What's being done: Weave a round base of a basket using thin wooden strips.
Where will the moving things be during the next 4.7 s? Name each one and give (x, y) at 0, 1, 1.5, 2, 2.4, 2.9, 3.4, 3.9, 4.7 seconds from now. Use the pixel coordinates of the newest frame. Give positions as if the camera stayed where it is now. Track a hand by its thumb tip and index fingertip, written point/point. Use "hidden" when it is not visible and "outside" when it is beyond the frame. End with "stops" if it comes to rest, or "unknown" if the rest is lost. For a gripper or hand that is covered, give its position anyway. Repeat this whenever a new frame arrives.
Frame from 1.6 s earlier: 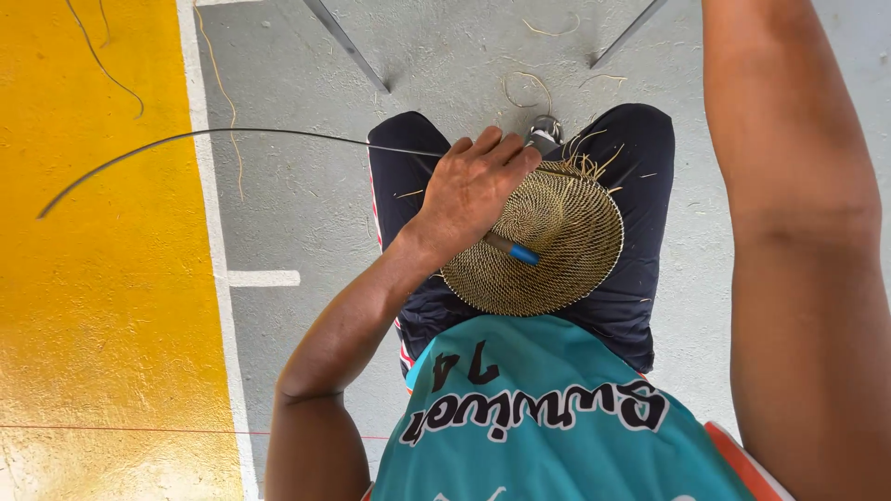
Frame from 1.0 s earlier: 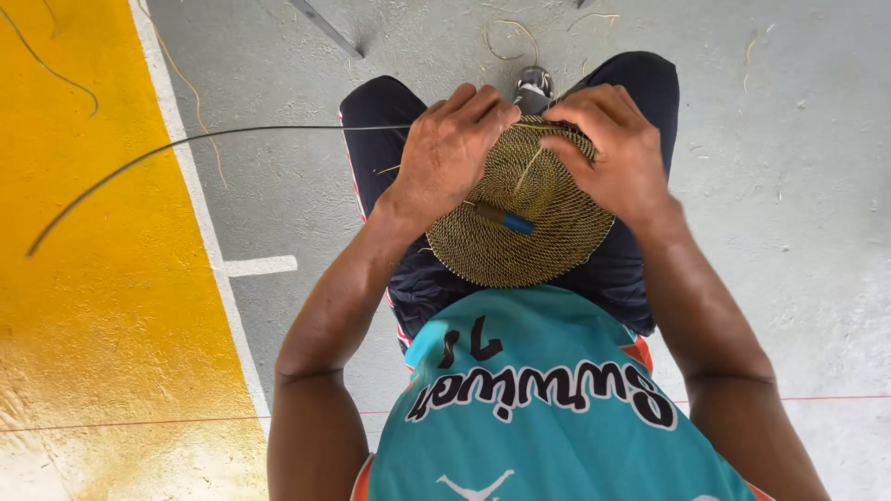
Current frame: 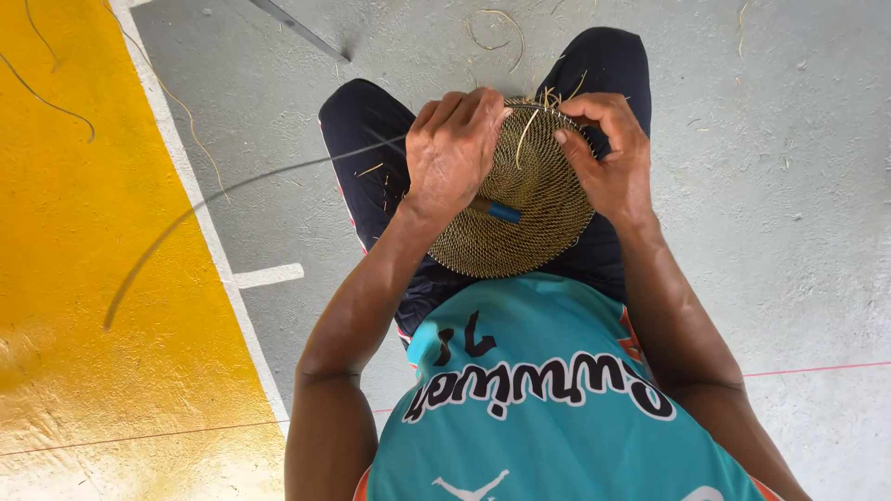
long black strip: (237, 186) (215, 195) (213, 192) (204, 192) (211, 182) (211, 179) (202, 177) (192, 181) (187, 187)
right hand: (554, 135)/(567, 110) (540, 66)/(532, 55) (530, 90)/(533, 82) (529, 88)/(527, 89) (557, 91)/(552, 77) (549, 115)/(555, 111) (531, 120)/(536, 109) (542, 120)/(553, 114) (517, 61)/(529, 49)

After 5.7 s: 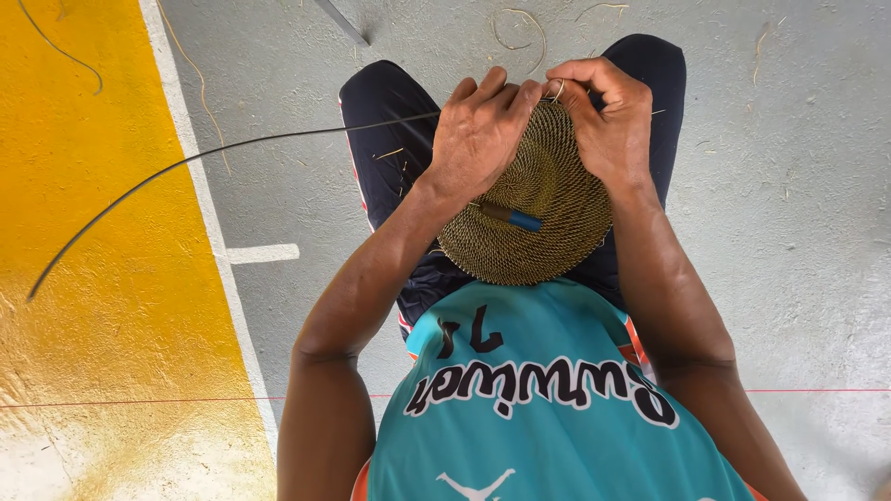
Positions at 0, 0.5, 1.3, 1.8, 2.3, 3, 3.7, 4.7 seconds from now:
long black strip: (212, 152) (215, 150) (215, 150) (215, 157) (214, 162) (224, 166) (227, 163) (199, 172)
left hand: (521, 105)/(529, 83) (527, 108)/(558, 77) (528, 103)/(526, 89) (537, 113)/(522, 96) (534, 106)/(520, 87) (518, 104)/(524, 70) (519, 106)/(533, 63) (530, 129)/(515, 118)
right hand: (556, 80)/(555, 75) (560, 105)/(550, 82) (542, 117)/(549, 108) (551, 86)/(569, 75) (533, 103)/(531, 79) (539, 99)/(540, 85) (531, 116)/(537, 108) (554, 122)/(570, 122)

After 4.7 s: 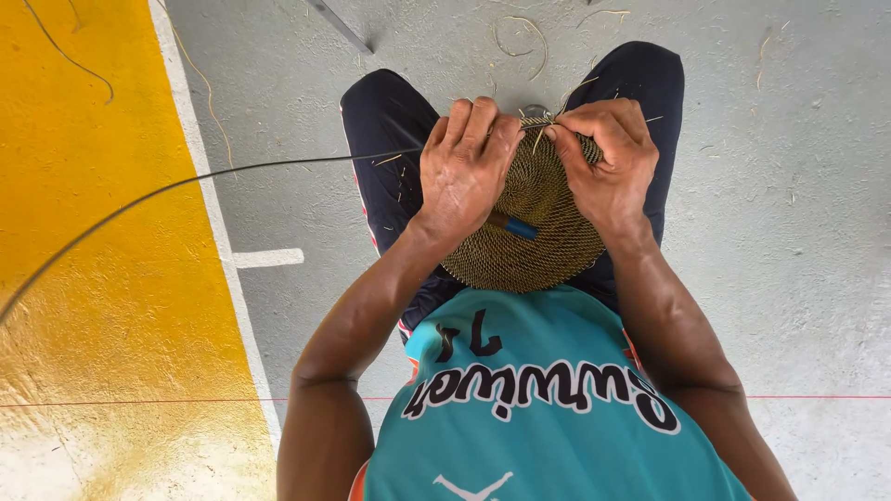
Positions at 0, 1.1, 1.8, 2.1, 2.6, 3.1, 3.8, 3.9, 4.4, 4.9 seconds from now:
long black strip: (198, 178) (213, 159) (197, 151) (208, 89) (204, 115) (200, 147) (193, 157) (199, 159) (202, 171) (200, 183)
left hand: (524, 133)/(510, 122) (521, 119)/(522, 103) (511, 110)/(511, 98) (509, 112)/(521, 85) (496, 116)/(509, 79) (498, 113)/(513, 90) (505, 109)/(506, 97) (504, 110)/(505, 97) (509, 106)/(506, 91) (508, 109)/(510, 86)
right hand: (548, 126)/(564, 125) (547, 101)/(552, 102) (526, 121)/(538, 105) (529, 113)/(541, 104) (526, 117)/(541, 110) (525, 116)/(541, 106) (528, 120)/(534, 117) (530, 124)/(536, 122) (541, 121)/(546, 118) (536, 116)/(544, 110)

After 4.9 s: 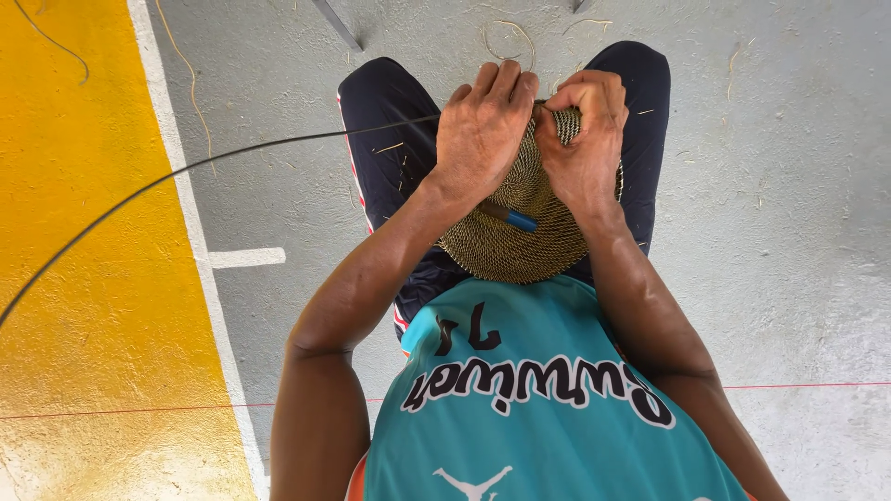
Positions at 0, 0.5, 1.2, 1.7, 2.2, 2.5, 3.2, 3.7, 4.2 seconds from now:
blue-handled awl: (510, 217) (510, 217) (510, 217) (510, 217) (510, 217) (510, 217) (521, 193) (530, 174) (520, 166)
long black strip: (198, 164) (219, 138) (209, 105) (206, 169) (278, 177) (252, 159) (222, 164) (227, 170) (232, 164)
left hand: (516, 105)/(520, 82) (542, 121)/(526, 90) (538, 121)/(521, 92) (534, 137)/(536, 125) (532, 116)/(536, 98) (529, 117)/(539, 99) (518, 96)/(529, 81) (521, 98)/(527, 80) (530, 108)/(530, 83)
right hand: (544, 113)/(553, 107) (551, 97)/(554, 89) (549, 127)/(563, 110) (562, 123)/(576, 123) (562, 107)/(569, 102) (556, 102)/(564, 103) (492, 211)/(496, 177) (528, 149)/(534, 133) (534, 144)/(525, 125)

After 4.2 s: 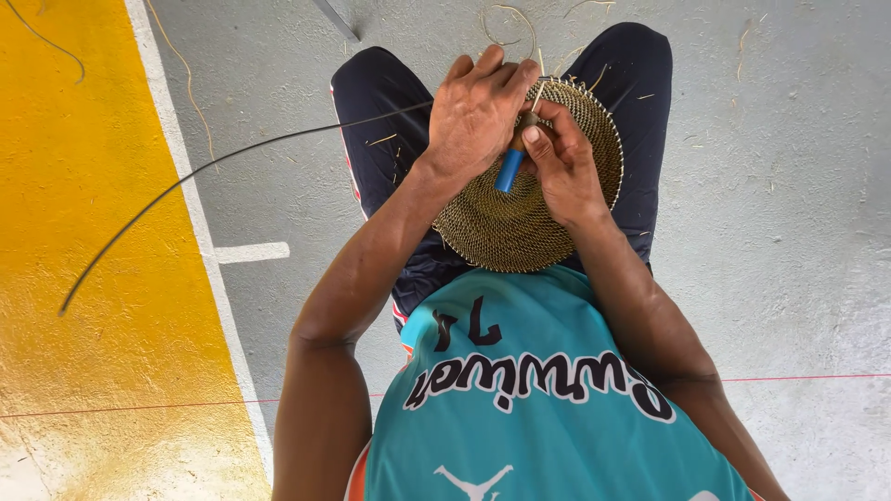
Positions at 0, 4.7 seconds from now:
blue-handled awl: (517, 153) (478, 139)
long black strip: (223, 159) (178, 204)
left hand: (526, 94)/(525, 67) (493, 76)/(493, 70)

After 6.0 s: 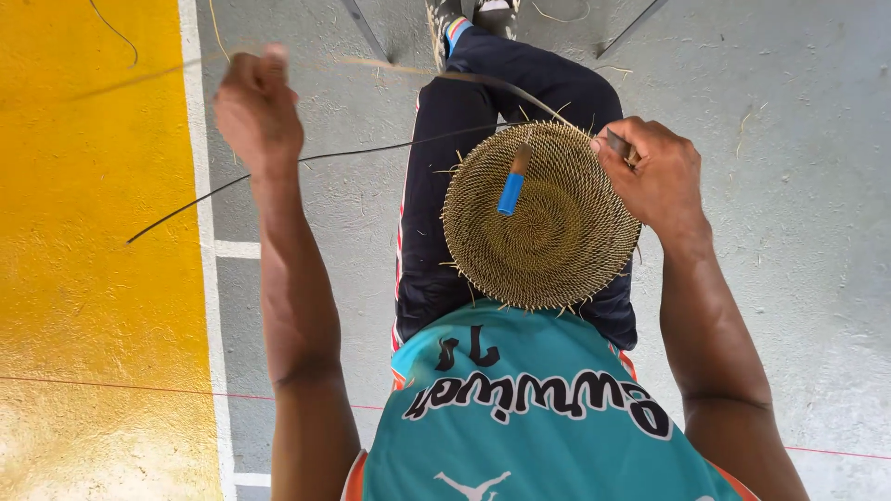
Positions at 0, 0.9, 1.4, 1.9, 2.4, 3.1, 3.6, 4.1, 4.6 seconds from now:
thin pale wooden strip: (418, 71) (503, 147) (515, 172) (515, 175) (511, 182) (498, 162) (501, 163) (482, 141) (507, 167)
small knife: (618, 145) (631, 99) (617, 127) (614, 136) (621, 131) (597, 106) (614, 104) (647, 164) (698, 152)
left hand: (272, 49)/(279, 78) (571, 116)/(572, 127) (578, 145)/(582, 164) (575, 150)/(579, 169) (557, 160)/(564, 179) (565, 130)/(559, 117) (558, 136)/(555, 122) (532, 116)/(523, 113) (554, 156)/(546, 161)
right hand: (593, 143)/(607, 139) (632, 105)/(621, 110) (617, 135)/(626, 110) (612, 145)/(621, 116) (631, 133)/(645, 109) (602, 115)/(607, 89) (621, 110)/(626, 92) (646, 109)/(651, 78) (692, 92)/(685, 89)

